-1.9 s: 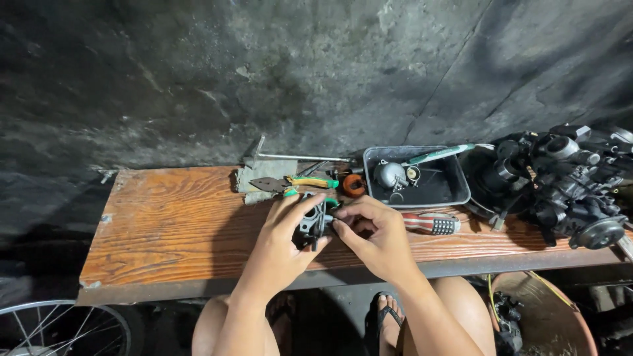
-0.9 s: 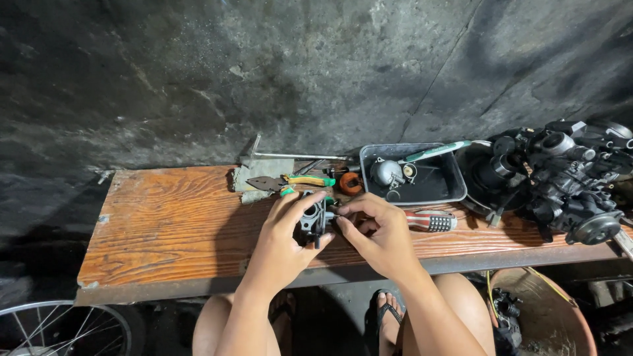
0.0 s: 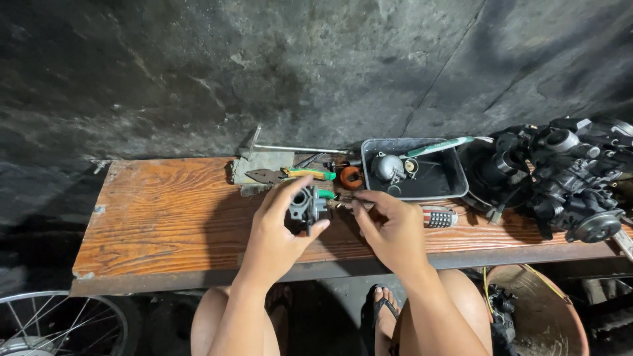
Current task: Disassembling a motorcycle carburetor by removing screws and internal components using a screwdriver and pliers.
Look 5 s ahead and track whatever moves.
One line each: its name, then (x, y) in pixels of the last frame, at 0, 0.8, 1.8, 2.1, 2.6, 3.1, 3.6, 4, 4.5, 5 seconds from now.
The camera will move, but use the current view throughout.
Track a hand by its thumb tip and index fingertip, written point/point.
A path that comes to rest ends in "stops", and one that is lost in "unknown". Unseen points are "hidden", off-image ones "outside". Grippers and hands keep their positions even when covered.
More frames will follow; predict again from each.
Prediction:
grey metal carburetor body: (306, 207) (257, 190) (268, 199) (285, 199) (296, 204) (295, 203) (297, 201) (297, 201) (276, 193) (248, 196)
pliers with green and yellow handles: (286, 176) (294, 179) (330, 198) (337, 205) (333, 210) (328, 208) (333, 210) (340, 211) (329, 211) (282, 184)
left hand: (329, 222)/(312, 171) (270, 187)/(240, 158) (298, 196)/(258, 165) (316, 199)/(272, 163) (316, 208)/(288, 172) (316, 208)/(287, 171) (325, 208)/(281, 167) (329, 221)/(275, 168) (309, 207)/(255, 161) (236, 191)/(229, 164)
right hand: (358, 206)/(355, 200) (306, 197)/(302, 178) (330, 200)/(343, 230) (334, 218)/(340, 237) (331, 222)/(340, 243) (329, 219)/(337, 242) (325, 225)/(339, 228) (331, 221)/(334, 219) (327, 216)/(322, 193) (292, 193)/(291, 170)

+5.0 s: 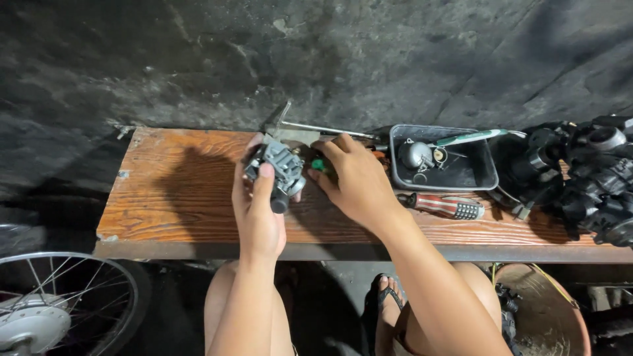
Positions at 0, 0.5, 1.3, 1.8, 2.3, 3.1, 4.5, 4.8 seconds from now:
grey metal carburetor body: (278, 172) (307, 175) (335, 182) (331, 180) (330, 180) (314, 175) (344, 193) (339, 199)
pliers with green and yellow handles: (315, 162) (327, 154) stops
left hand: (267, 165)/(260, 138) (329, 187)/(300, 139) (361, 196)/(334, 143) (357, 193)/(329, 142) (357, 194)/(330, 143) (339, 183)/(310, 140) (370, 199)/(331, 140) (367, 209)/(331, 145)
right hand: (318, 174)/(317, 151) (346, 171)/(337, 173) (364, 184)/(361, 184) (359, 187)/(358, 178) (357, 183)/(353, 184) (362, 190)/(357, 181) (376, 178)/(362, 172) (369, 200)/(357, 164)

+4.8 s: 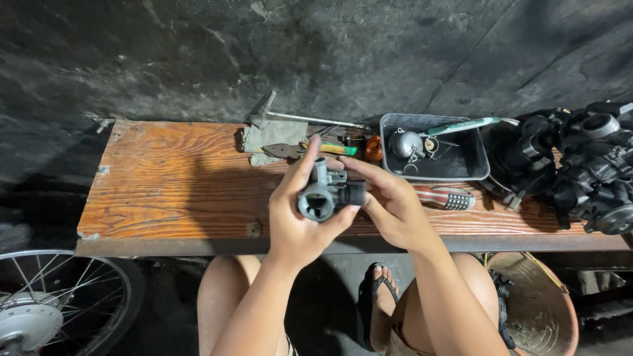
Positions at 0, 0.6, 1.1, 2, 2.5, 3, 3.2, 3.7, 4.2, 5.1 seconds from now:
grey metal carburetor body: (325, 194) (335, 211) (345, 217) (336, 196) (337, 195) (336, 192) (336, 191) (331, 189) (338, 195) (341, 203)
left hand: (354, 204)/(315, 138) (353, 213)/(336, 152) (368, 223)/(352, 169) (373, 208)/(332, 150) (376, 209)/(337, 150) (336, 196)/(334, 147) (336, 196)/(333, 144) (328, 193)/(329, 142) (339, 201)/(339, 146) (341, 206)/(353, 163)
right hand: (356, 194)/(344, 157) (359, 187)/(347, 175) (387, 182)/(359, 180) (355, 211)/(355, 157) (359, 208)/(360, 186) (345, 202)/(357, 181) (348, 201)/(359, 180) (351, 191)/(351, 169) (362, 179)/(345, 174) (371, 185)/(355, 187)

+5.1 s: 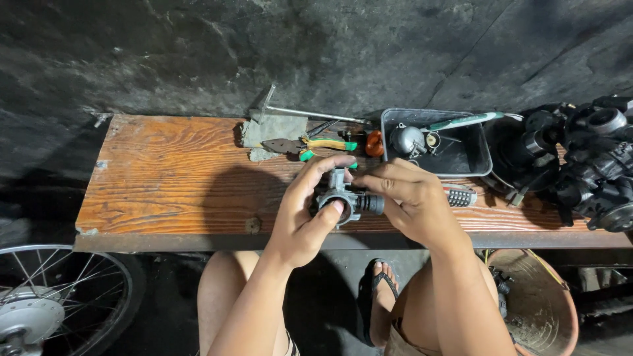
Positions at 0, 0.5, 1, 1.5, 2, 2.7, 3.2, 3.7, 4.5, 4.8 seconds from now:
left hand: (342, 202)/(354, 159) (329, 195)/(339, 145) (349, 206)/(342, 150) (358, 215)/(338, 151) (358, 211)/(339, 152) (359, 208)/(338, 153) (357, 210)/(337, 152) (336, 195)/(340, 146) (356, 201)/(349, 175) (359, 203)/(352, 182)
right hand: (372, 181)/(356, 183) (339, 220)/(354, 160) (348, 195)/(358, 162) (345, 192)/(353, 155) (344, 196)/(355, 160) (353, 193)/(359, 177) (353, 193)/(358, 185) (350, 196)/(358, 187) (364, 187)/(357, 186) (374, 190)/(348, 167)

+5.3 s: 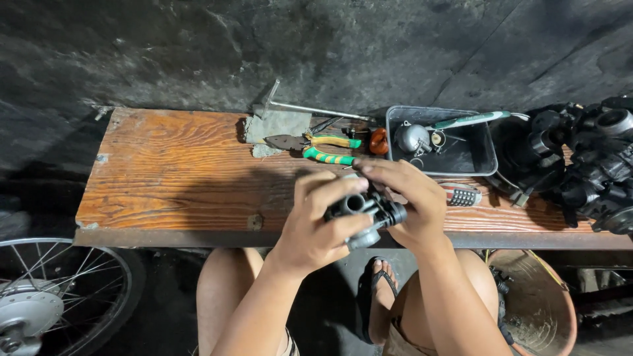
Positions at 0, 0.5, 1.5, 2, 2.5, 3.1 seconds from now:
grey metal carburetor body: (362, 211) (364, 211) (348, 195) (351, 201) stops
left hand: (370, 227)/(373, 216) (378, 221)/(367, 232) (377, 206)/(360, 186) (378, 214)/(365, 191) (379, 217)/(367, 194) (377, 210)/(367, 190)
right hand: (358, 190)/(357, 172) (367, 183)/(369, 161) (373, 184)/(351, 169) (379, 179)/(356, 176) (377, 181)/(359, 178) (354, 205)/(354, 163)

